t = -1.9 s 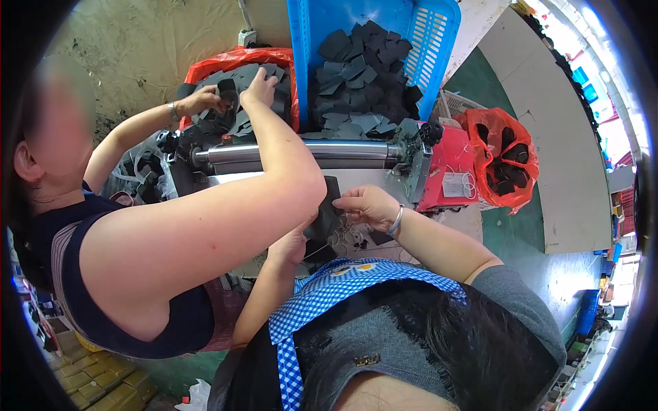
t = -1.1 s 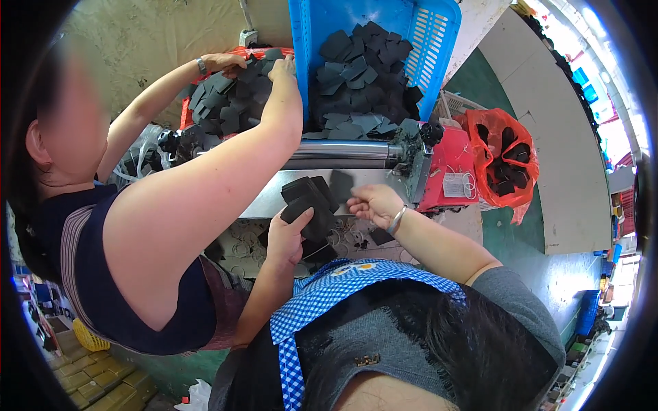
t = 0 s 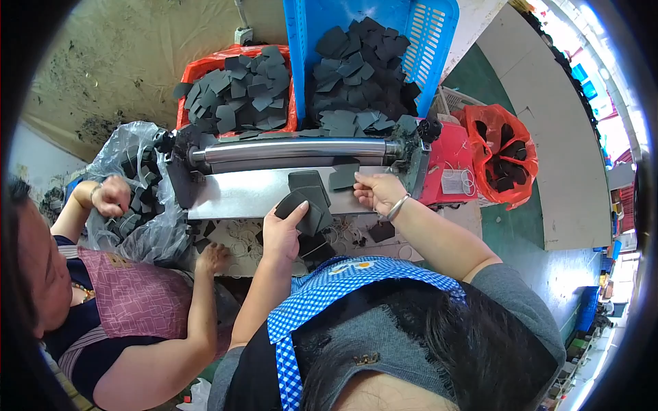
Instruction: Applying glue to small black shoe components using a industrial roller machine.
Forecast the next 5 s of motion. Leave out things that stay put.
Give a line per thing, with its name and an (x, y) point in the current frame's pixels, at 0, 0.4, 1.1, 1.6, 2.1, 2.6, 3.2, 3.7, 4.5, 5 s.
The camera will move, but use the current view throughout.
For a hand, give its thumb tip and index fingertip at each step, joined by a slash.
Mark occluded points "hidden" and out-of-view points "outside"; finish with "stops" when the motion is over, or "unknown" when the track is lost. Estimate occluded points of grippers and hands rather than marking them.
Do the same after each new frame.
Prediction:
fanned stack of black shoe pieces: (306, 201) (304, 201) (301, 199) (313, 204) (312, 204) (310, 209) (307, 202) (316, 199) (306, 204) (314, 212)
right hand: (355, 175)/(359, 182) (340, 182)/(344, 183) (344, 185)/(344, 193) (336, 200)/(337, 203) (348, 188)/(345, 193) (353, 185)/(353, 189) (335, 201)/(335, 198) (345, 188)/(343, 191) (342, 184)/(339, 190) (331, 216)/(334, 224)

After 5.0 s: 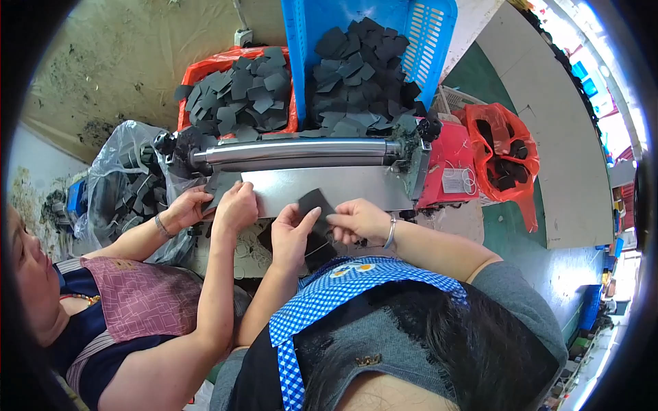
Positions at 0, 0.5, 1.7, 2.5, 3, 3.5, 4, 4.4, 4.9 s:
thick bundle of black shoe pieces: (319, 252) (317, 244) (341, 257) (314, 248) (336, 246) (337, 230) (321, 231) (313, 250) (349, 235)
small stack of black shoe pieces: hidden hidden hidden hidden (299, 269) (293, 261) (277, 257) (283, 258) (327, 250)
left hand: (312, 209)/(308, 209) (323, 254)/(300, 241) (346, 267)/(322, 248) (317, 262)/(298, 229) (305, 267)/(295, 251) (283, 264)/(290, 243) (253, 256)/(273, 234) (269, 249)/(282, 246) (318, 241)/(302, 241)
right hand: (332, 214)/(335, 222) (352, 190)/(350, 197) (354, 277)/(345, 230) (324, 264)/(333, 220) (345, 262)/(336, 225) (359, 225)/(327, 213) (344, 221)/(311, 217) (332, 244)/(317, 237) (365, 238)/(358, 225)

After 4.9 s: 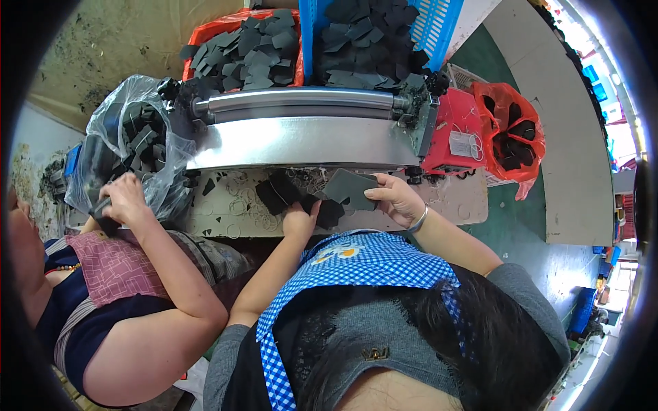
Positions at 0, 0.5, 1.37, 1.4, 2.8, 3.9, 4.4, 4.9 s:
thick bundle of black shoe pieces: (352, 190) (321, 179) (301, 150) (302, 149) (306, 144) stops
small stack of black shoe pieces: (327, 213) (326, 209) (322, 200) stops
left hand: (318, 203)/(302, 204) (325, 178)/(331, 166) (305, 159)/(304, 145) (306, 158)/(305, 145) (317, 155)/(314, 140) stops
right hand: (368, 193)/(361, 181) (340, 201)/(347, 164) (351, 140)/(351, 146) (351, 132)/(350, 139) (338, 147)/(343, 152) (351, 128)/(354, 138) (353, 128)/(356, 137) (347, 130)/(351, 139)

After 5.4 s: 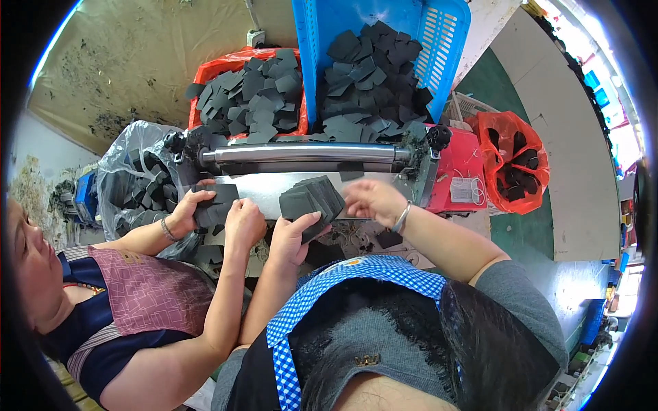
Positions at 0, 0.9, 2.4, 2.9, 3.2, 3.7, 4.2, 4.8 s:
thick bundle of black shoe pieces: (311, 204) (307, 201) (313, 202) (296, 202) (304, 203) (303, 200) (306, 199) (308, 200)
left hand: (318, 213)/(316, 200) (316, 214)/(314, 201) (321, 216)/(318, 204) (302, 211)/(298, 199) (308, 214)/(304, 200) (310, 211)/(308, 199) (318, 212)/(313, 199) (318, 212)/(314, 200)
right hand: (348, 191)/(352, 198) (358, 180)/(359, 184) (342, 205)/(346, 210) (346, 201)/(351, 203) (358, 178)/(360, 188) (353, 189)/(356, 195) (349, 196)/(354, 202) (360, 181)/(362, 192)

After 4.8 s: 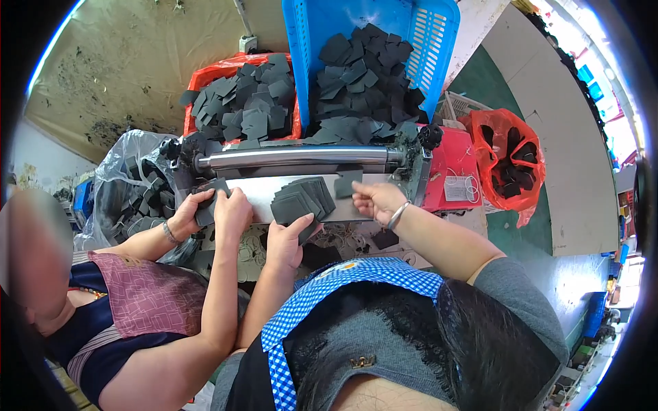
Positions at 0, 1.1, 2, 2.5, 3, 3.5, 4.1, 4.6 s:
right hand: (354, 183)/(355, 194) (345, 200)/(344, 206) (348, 195)/(350, 204) (342, 200)/(346, 204) (337, 204)/(343, 209) (337, 207)/(342, 210) (337, 204)/(342, 209) (338, 200)/(344, 206)

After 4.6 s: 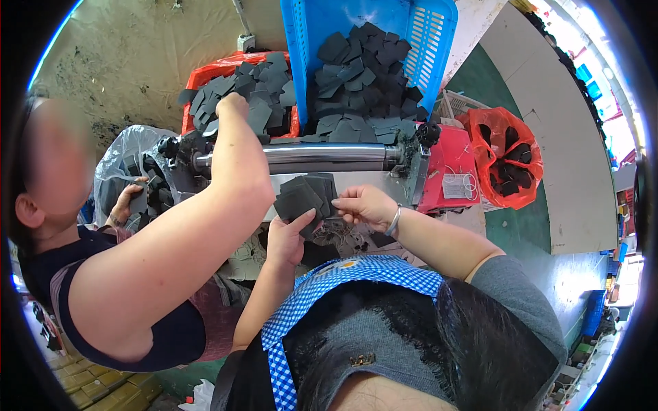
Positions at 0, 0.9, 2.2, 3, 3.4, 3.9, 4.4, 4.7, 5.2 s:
right hand: (338, 197)/(344, 203) (345, 185)/(347, 192) (348, 185)/(354, 193) (341, 196)/(343, 201) (343, 193)/(343, 199) (337, 200)/(342, 205) (341, 189)/(343, 195) (334, 197)/(336, 202) (333, 197)/(335, 200)

